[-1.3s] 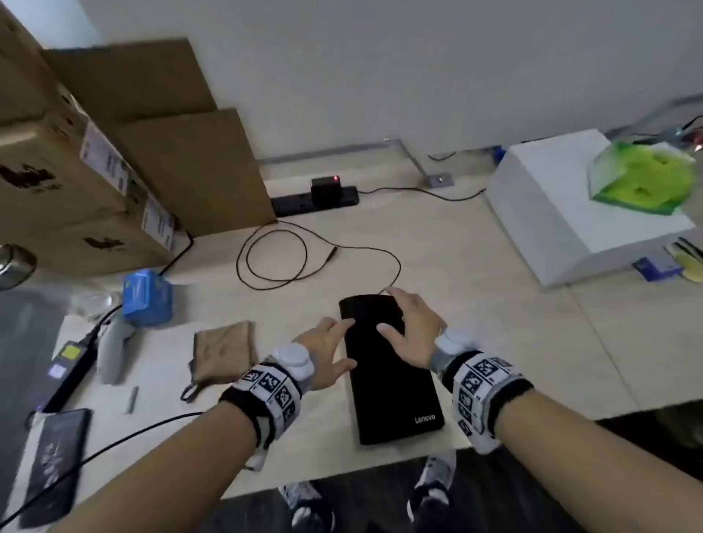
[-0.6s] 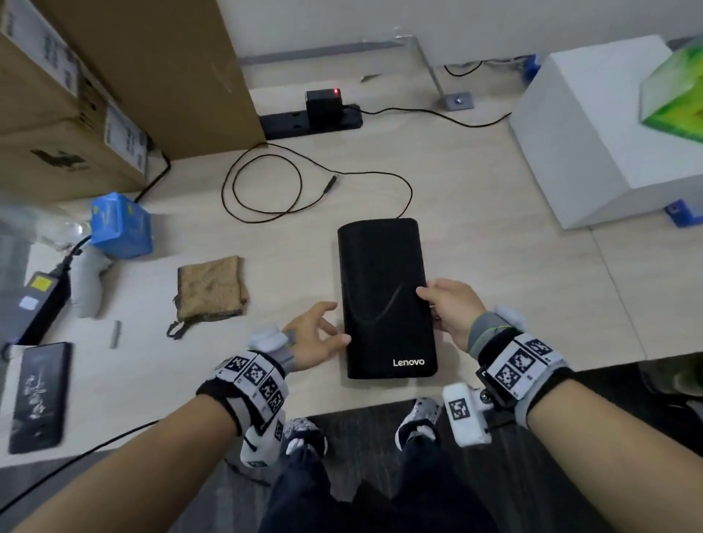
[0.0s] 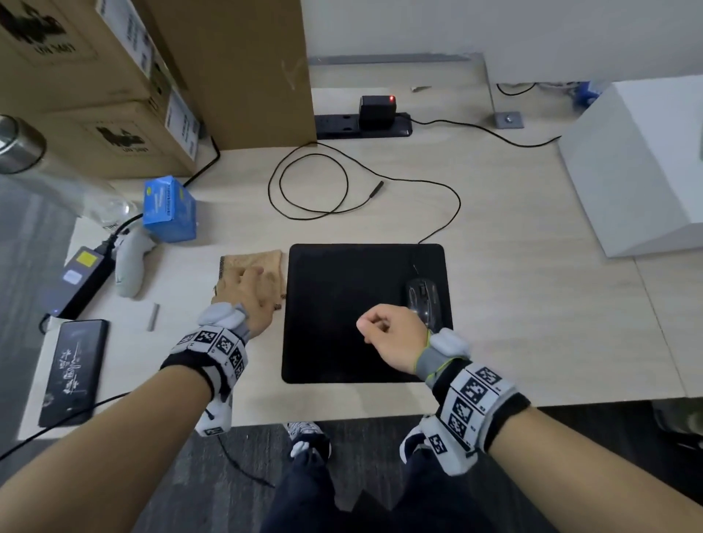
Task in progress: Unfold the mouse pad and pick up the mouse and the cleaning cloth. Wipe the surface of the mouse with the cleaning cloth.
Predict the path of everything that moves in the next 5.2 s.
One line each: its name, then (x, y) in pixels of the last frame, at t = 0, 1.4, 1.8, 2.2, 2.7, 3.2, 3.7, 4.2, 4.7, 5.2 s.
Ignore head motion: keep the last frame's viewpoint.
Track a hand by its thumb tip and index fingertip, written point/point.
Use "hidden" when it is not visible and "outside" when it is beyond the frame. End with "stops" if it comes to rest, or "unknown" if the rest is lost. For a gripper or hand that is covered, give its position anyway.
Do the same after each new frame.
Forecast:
black wired mouse: (423, 302) (420, 301) (435, 240) (429, 233) (421, 224) (411, 215) (419, 202) (417, 204) (407, 220) (394, 211)
brown cleaning cloth: (252, 277) (489, 283) (500, 243) (460, 189) (452, 186) (444, 217) (455, 220) (469, 204) (442, 218) (462, 209)
left hand: (271, 300)/(260, 274) (453, 326)/(407, 303) (456, 263)/(430, 227) (420, 254)/(426, 226) (444, 208)/(446, 199) (432, 230)/(427, 189) (439, 229)/(433, 175) (420, 214)/(417, 168) (412, 234)/(406, 150) (389, 210)/(383, 168)
right hand: (360, 322)/(360, 330) (478, 283)/(487, 286) (493, 228)/(499, 231) (456, 220)/(431, 204) (424, 209)/(425, 187) (433, 183)/(427, 179) (457, 161)/(444, 187) (480, 160)/(466, 167) (437, 196)/(429, 206) (477, 183)/(467, 190)

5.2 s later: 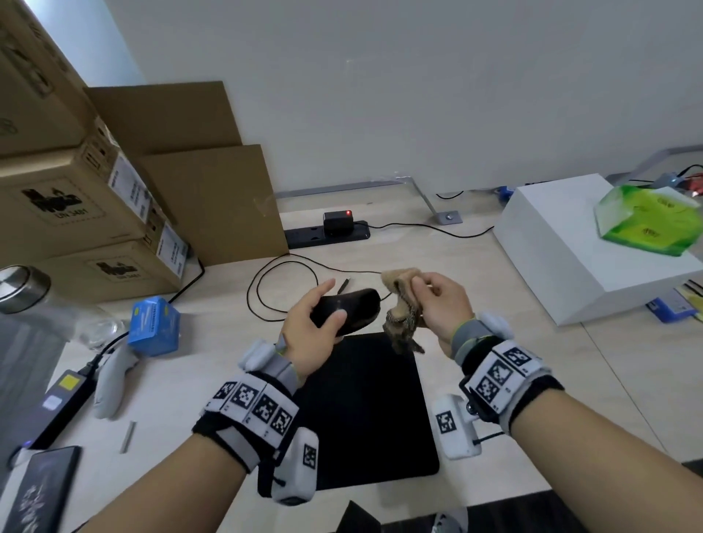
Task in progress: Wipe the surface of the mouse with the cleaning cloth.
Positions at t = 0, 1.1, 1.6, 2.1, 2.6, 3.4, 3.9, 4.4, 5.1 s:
black wired mouse: (347, 311) (343, 303) (354, 295) (345, 311) (360, 294) (364, 317) (366, 289) (365, 299) (361, 289)
brown cleaning cloth: (402, 304) (365, 271) (387, 279) (351, 285) (403, 283) (383, 290) (405, 273) (394, 270) (425, 253)
left hand: (340, 312)/(332, 278) (343, 289)/(353, 284) (362, 304)/(331, 249) (350, 309)/(330, 242) (347, 293)/(348, 288) (338, 274)/(370, 286) (351, 270)/(370, 280) (355, 275)/(371, 287) (363, 286)/(372, 294)
right hand: (413, 280)/(407, 287) (371, 282)/(370, 277) (390, 264)/(386, 261) (355, 294)/(346, 283) (409, 266)/(402, 271) (396, 269)/(399, 291) (417, 257)/(406, 261) (396, 264)/(397, 260) (436, 238)/(425, 244)

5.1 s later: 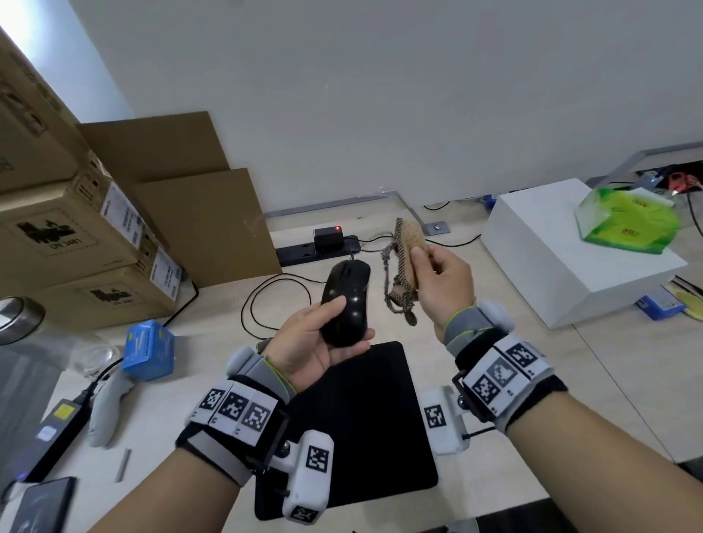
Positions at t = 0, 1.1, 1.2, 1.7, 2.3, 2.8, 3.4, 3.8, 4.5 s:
black wired mouse: (345, 302) (345, 319) (348, 301) (348, 310) (331, 306) (342, 295) (340, 305) (341, 290) (319, 299)
brown cleaning cloth: (406, 264) (349, 283) (339, 312) (380, 278) (362, 302) (368, 278) (363, 283) (361, 248) (325, 276)
left hand: (346, 299)/(357, 307) (318, 276)/(366, 288) (314, 276)/(364, 290) (353, 327)/(314, 265) (349, 313)/(322, 261) (338, 280)/(349, 276) (345, 271)/(359, 300) (323, 273)/(359, 290) (310, 258)/(337, 270)
right hand: (416, 248)/(405, 255) (358, 287)/(353, 272) (336, 322)/(330, 295) (384, 265)/(383, 255) (364, 290)/(356, 278) (365, 264)/(367, 251) (366, 264)/(365, 253) (364, 253)/(363, 230) (325, 295)/(314, 251)

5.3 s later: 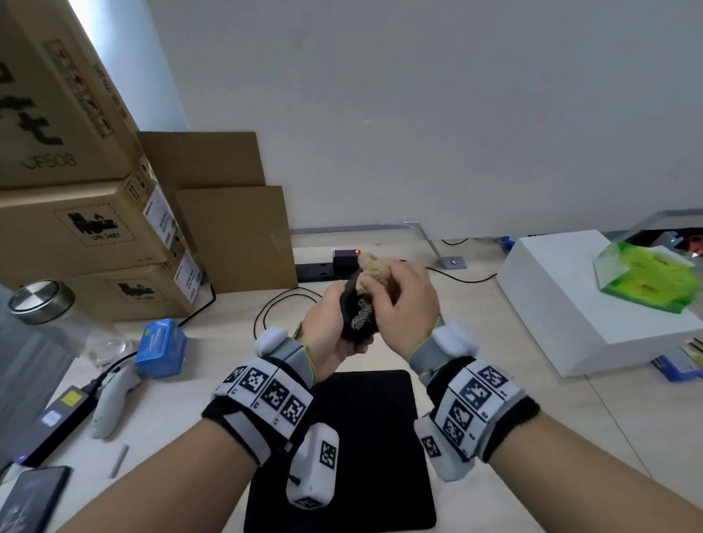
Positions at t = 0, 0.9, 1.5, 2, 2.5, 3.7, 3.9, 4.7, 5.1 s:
black wired mouse: (356, 310) (350, 317) (354, 321) (353, 300) (349, 312) (358, 306) (348, 315) (340, 342) (338, 356)
brown cleaning cloth: (371, 280) (362, 290) (362, 294) (395, 267) (394, 286) (399, 276) (365, 292) (377, 324) (385, 345)
left hand: (344, 284)/(370, 305) (341, 282)/(366, 305) (344, 285)/(369, 308) (341, 281)/(360, 301) (347, 295)/(356, 309) (367, 330)/(366, 304) (360, 329)/(354, 293) (352, 359)/(324, 308) (333, 362)/(336, 345)
right hand: (365, 277)/(368, 265) (355, 288)/(357, 272) (358, 300)/(356, 277) (388, 261)/(391, 254) (392, 278)/(393, 276) (402, 271)/(394, 261) (368, 292)/(359, 276) (380, 316)/(376, 316) (388, 324)/(370, 326)

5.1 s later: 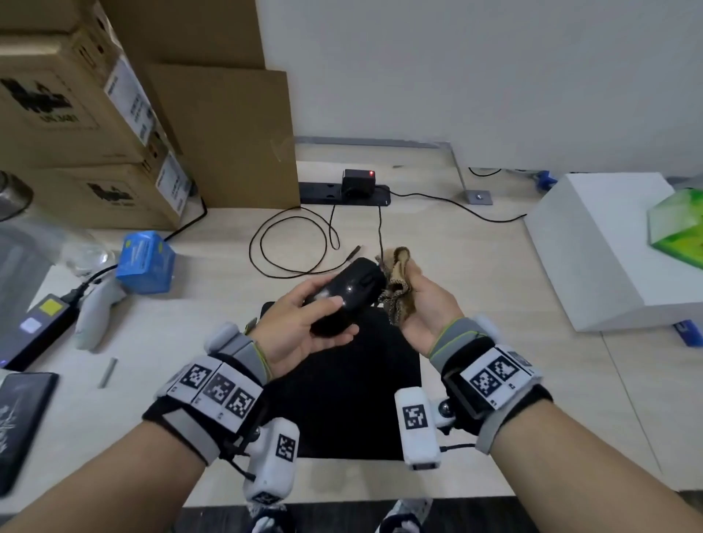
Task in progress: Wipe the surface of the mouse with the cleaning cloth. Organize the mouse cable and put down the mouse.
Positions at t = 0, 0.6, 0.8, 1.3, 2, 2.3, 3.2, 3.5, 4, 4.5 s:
black wired mouse: (347, 296) (350, 353) (355, 356) (336, 383) (323, 395) stops
brown cleaning cloth: (398, 285) (393, 310) (394, 304) (405, 281) (398, 256) (416, 231) (418, 193) (402, 222) (409, 224) (403, 236)
left hand: (338, 300)/(342, 280) (348, 348)/(351, 342) (356, 351)/(360, 344) (335, 381)/(340, 375) (378, 306)/(380, 287) (368, 326)/(355, 332) (304, 347)/(302, 341) (374, 282)/(374, 273) (391, 298)/(383, 309) (390, 260)/(392, 277)
right hand: (404, 261)/(383, 262) (378, 265)/(390, 281) (375, 261)/(385, 276) (387, 241)/(395, 254) (378, 215)/(390, 229) (401, 184)/(413, 196) (414, 134)/(423, 152) (388, 169)/(400, 180) (397, 178)/(404, 187) (393, 185)/(404, 196)

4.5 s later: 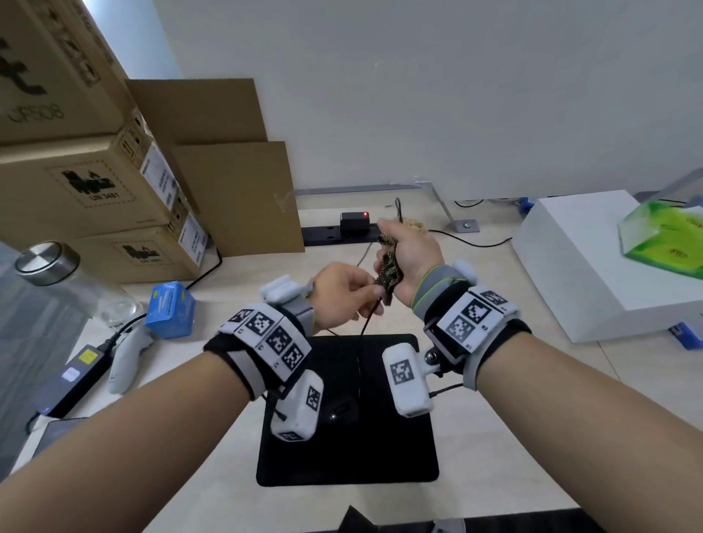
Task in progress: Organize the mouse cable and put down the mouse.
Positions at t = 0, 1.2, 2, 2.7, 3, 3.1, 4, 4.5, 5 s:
black wired mouse: (334, 413) (334, 413) (334, 413) (334, 413) (334, 413) (334, 413) (334, 413) (336, 411) (475, 380)
brown cleaning cloth: (389, 266) (387, 263) (382, 300) (401, 310) (380, 302) (381, 304) (404, 322) (410, 386) (503, 410)
left hand: (380, 287)/(383, 301) (360, 367)/(359, 357) (356, 304)/(360, 330) (340, 292)/(354, 300) (365, 294)/(371, 317) (369, 298)/(372, 321) (350, 334)/(350, 358) (339, 434)/(324, 404) (438, 383)/(419, 370)
right hand: (377, 225)/(386, 233) (373, 226)/(380, 233) (367, 263)/(375, 272) (393, 281)/(391, 287) (371, 286)/(356, 285) (372, 285)/(354, 292) (410, 293)/(404, 305) (408, 359)/(410, 355) (472, 366)/(486, 383)

